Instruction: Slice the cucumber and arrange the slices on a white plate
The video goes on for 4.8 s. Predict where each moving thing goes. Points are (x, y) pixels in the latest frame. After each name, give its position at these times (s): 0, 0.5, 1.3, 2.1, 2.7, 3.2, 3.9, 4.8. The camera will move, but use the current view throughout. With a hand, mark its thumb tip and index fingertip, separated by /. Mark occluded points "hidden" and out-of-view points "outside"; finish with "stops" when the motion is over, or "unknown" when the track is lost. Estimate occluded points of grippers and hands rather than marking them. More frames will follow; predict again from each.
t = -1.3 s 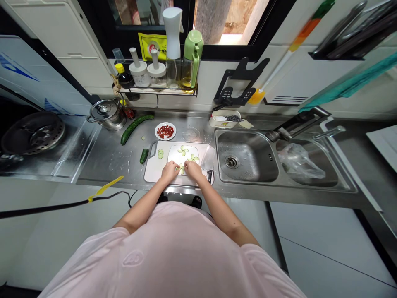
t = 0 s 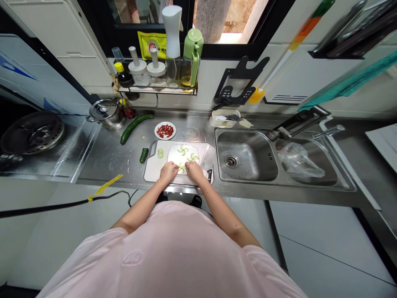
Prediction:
left hand: (178, 169)/(179, 169) (180, 170)/(181, 170) (179, 170)/(183, 170) (172, 167)/(175, 164) (158, 159)/(157, 155) (161, 156)/(158, 155) (161, 156)/(158, 155) (162, 155)/(161, 153)
right hand: (188, 167)/(187, 167) (188, 167)/(187, 167) (187, 167)/(187, 168) (189, 168)/(188, 166) (198, 169)/(195, 168) stops

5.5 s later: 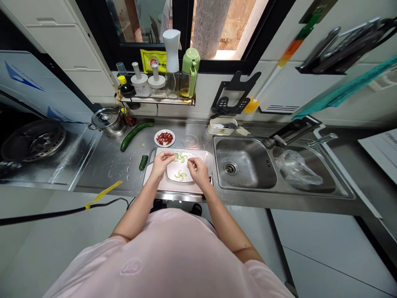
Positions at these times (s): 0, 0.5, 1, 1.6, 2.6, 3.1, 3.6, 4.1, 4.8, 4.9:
thin cucumber slice: (176, 156) (179, 157) (178, 157) (177, 157) (173, 156) (173, 159) (172, 161) stops
right hand: (190, 162)/(187, 161) (181, 157)/(179, 158) (182, 157)/(181, 159) (180, 160)/(179, 162) (176, 160)/(176, 162) (175, 163)/(175, 164) (174, 163)/(175, 164) stops

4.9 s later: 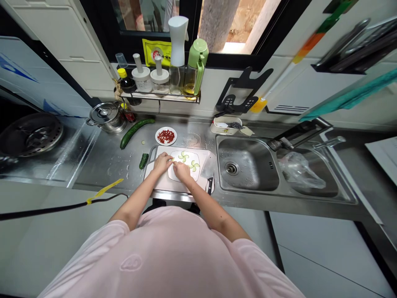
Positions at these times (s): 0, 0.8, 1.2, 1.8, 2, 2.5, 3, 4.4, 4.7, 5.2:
thin cucumber slice: hidden hidden hidden hidden (160, 159) (160, 159) (160, 159) (167, 164) (180, 172) (182, 173)
left hand: (173, 161)/(173, 159) (173, 161)/(173, 159) (173, 161)/(173, 159) (170, 160)/(170, 157) (161, 161)/(161, 158) (158, 163)/(157, 160) (159, 162)/(157, 159) (167, 165)/(164, 165) (180, 173)/(177, 172) (183, 175)/(180, 173)
right hand: (175, 166)/(174, 164) (175, 166)/(174, 165) (175, 166)/(174, 164) (176, 164)/(176, 160) (183, 167)/(182, 164) (200, 173)/(199, 172) (205, 175)/(203, 173) (202, 176)/(200, 174) (188, 174)/(186, 170) (185, 172)/(183, 173)

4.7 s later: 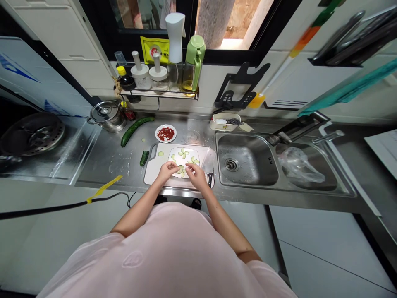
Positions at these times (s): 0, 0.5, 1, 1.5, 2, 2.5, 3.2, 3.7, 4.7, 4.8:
thin cucumber slice: (180, 167) (182, 168) (181, 160) (178, 159) (176, 158) (175, 157) stops
left hand: (180, 169)/(177, 167) (183, 170)/(180, 169) (176, 157)/(183, 168) (176, 154)/(182, 167) (177, 159)/(175, 158) (174, 158)/(171, 156) (172, 160)/(171, 159) stops
right hand: (188, 169)/(186, 165) (185, 167)/(183, 168) (185, 158)/(183, 159) (181, 157)/(180, 158) (180, 157)/(179, 158) stops

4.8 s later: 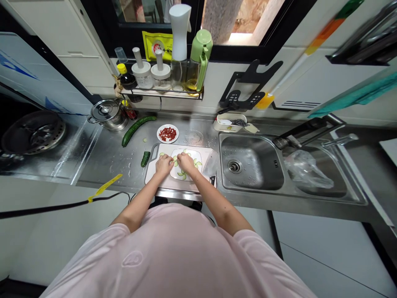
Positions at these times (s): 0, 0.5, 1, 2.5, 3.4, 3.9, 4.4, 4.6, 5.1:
left hand: (173, 162)/(173, 161) (173, 162)/(173, 161) (174, 161)/(174, 160) (175, 160)/(174, 159) (163, 138)/(163, 138) (165, 135)/(165, 135) stops
right hand: (179, 159)/(178, 159) (179, 159)/(179, 159) (179, 160)/(179, 161) (179, 160)/(179, 160) (213, 165)/(212, 165) (211, 157)/(212, 153) (211, 158)/(210, 156) (211, 158)/(210, 157) (205, 156)/(203, 155)

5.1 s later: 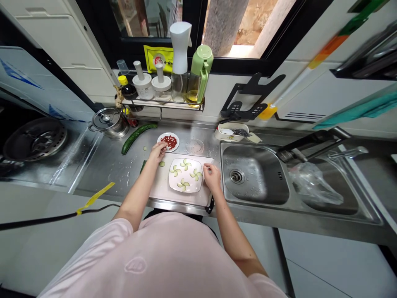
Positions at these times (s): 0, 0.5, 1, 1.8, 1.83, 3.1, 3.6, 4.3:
small red chili piece: (166, 145) (180, 152) (186, 155) (185, 163) stops
left hand: (168, 143)/(165, 143) (181, 153)/(179, 150) (186, 158)/(185, 152) (183, 163)/(183, 161) (184, 163)/(183, 161) (185, 163)/(184, 162) (185, 162)/(184, 162) (179, 162)/(180, 161)
right hand: (205, 167)/(203, 166) (189, 157)/(187, 156) (189, 156)/(186, 156) (188, 164)/(188, 165) (188, 164)/(188, 165) (188, 163)/(188, 164) (188, 163)/(188, 164) (193, 163)/(191, 162)

